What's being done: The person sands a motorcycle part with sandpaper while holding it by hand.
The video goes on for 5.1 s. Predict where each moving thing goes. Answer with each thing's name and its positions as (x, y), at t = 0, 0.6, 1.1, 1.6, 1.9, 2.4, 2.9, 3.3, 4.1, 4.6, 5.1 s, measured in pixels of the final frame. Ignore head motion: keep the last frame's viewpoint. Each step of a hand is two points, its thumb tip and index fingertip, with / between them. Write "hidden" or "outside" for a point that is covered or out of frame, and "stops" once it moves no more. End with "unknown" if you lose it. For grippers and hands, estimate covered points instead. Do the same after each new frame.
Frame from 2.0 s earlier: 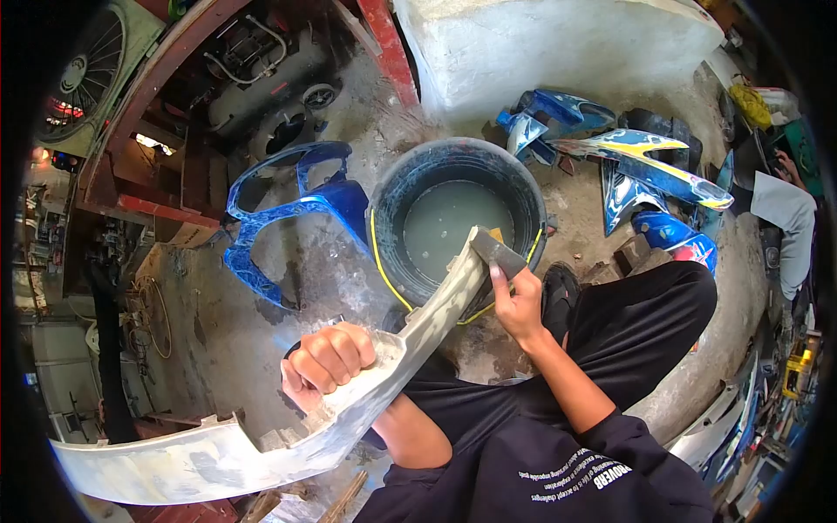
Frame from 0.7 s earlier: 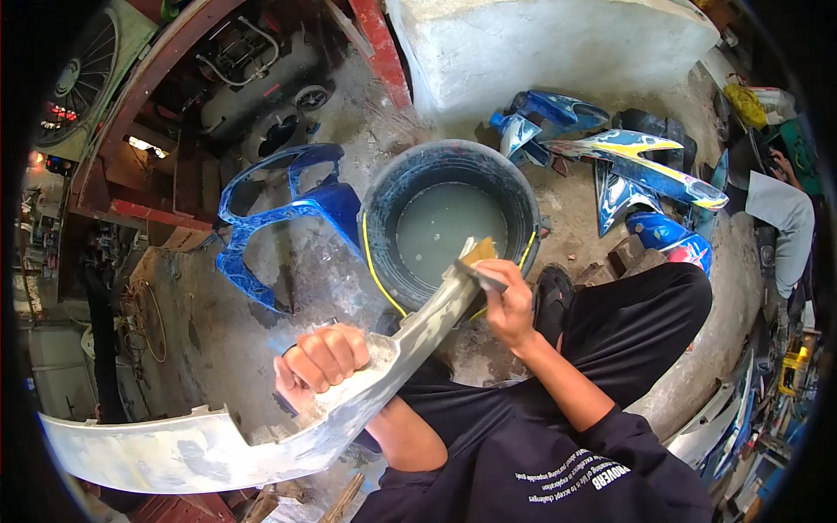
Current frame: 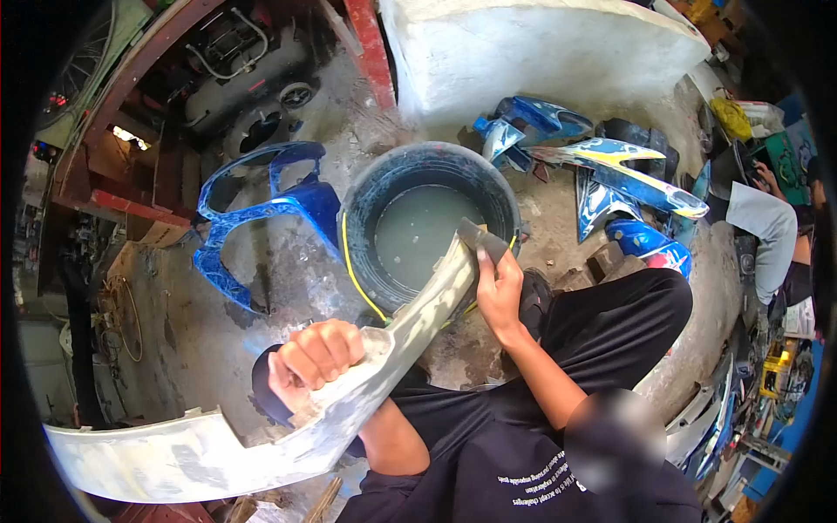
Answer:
long white motorcycle fairing panel: (331, 418) (321, 422) (322, 423) (316, 421) (316, 418) (311, 421) (322, 422) stops
dark gray and yellow sandpaper: (483, 241) (472, 252) (478, 247) (469, 286) (467, 283) (457, 278) (472, 261) (465, 280) (460, 298) (456, 314) (462, 336)
left hand: (264, 352)/(314, 385) (257, 357)/(305, 389) (258, 360)/(307, 393) (255, 358)/(303, 390) (248, 360)/(298, 388) (249, 362)/(294, 392) (259, 356)/(306, 387) (263, 351)/(309, 383) (276, 336)/(320, 368) stops
right hand: (481, 253)/(476, 241) (473, 263)/(472, 252) (478, 257)/(473, 248) (465, 295)/(464, 280) (467, 298)/(463, 286) (458, 292)/(451, 279) (472, 275)/(469, 261) (461, 290)/(451, 269) (433, 316)/(425, 281) (432, 317)/(420, 284) (428, 334)/(411, 307)

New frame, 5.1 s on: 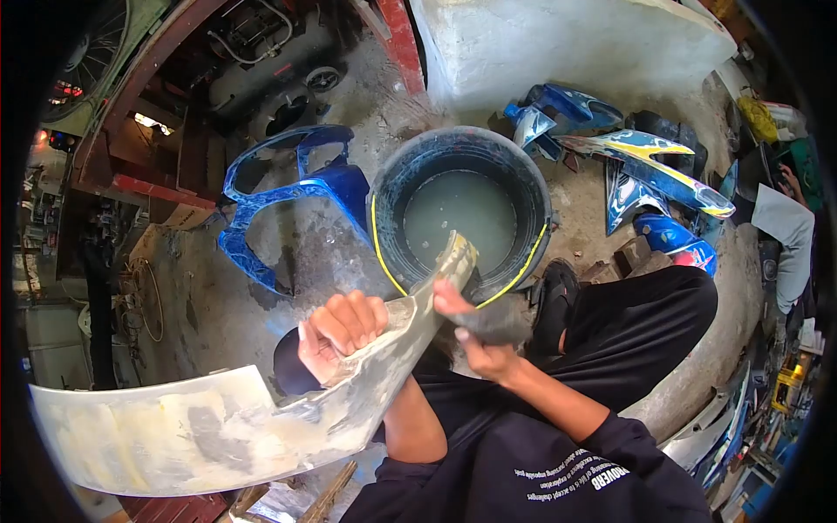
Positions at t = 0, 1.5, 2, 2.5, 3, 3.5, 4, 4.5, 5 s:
dark gray and yellow sandpaper: (490, 323) (482, 318) (480, 334) (490, 274) (487, 310) (490, 338) (502, 266) (499, 280) (518, 255)
left hand: (300, 318)/(347, 352) (303, 320)/(348, 351) (301, 324)/(350, 352) (307, 319)/(356, 350) (310, 318)/(358, 349) (307, 313)/(354, 344) (297, 327)/(343, 356) (289, 337)/(335, 363) (275, 342)/(316, 371)
right hand: (456, 320)/(440, 292) (455, 307)/(441, 281) (441, 327)/(425, 299) (457, 285)/(451, 251) (457, 305)/(443, 281) (454, 315)/(437, 292) (478, 271)/(472, 246) (474, 281)/(468, 253) (496, 259)/(495, 234)

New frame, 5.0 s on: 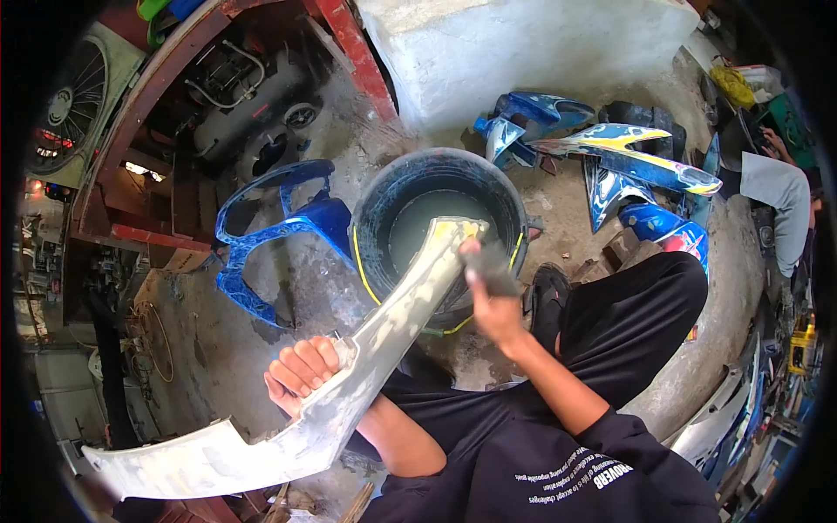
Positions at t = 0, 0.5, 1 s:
dark gray and yellow sandpaper: (490, 268) (473, 307) (492, 260)
right hand: (470, 274)/(466, 250) (464, 294)/(452, 270) (471, 274)/(464, 249)

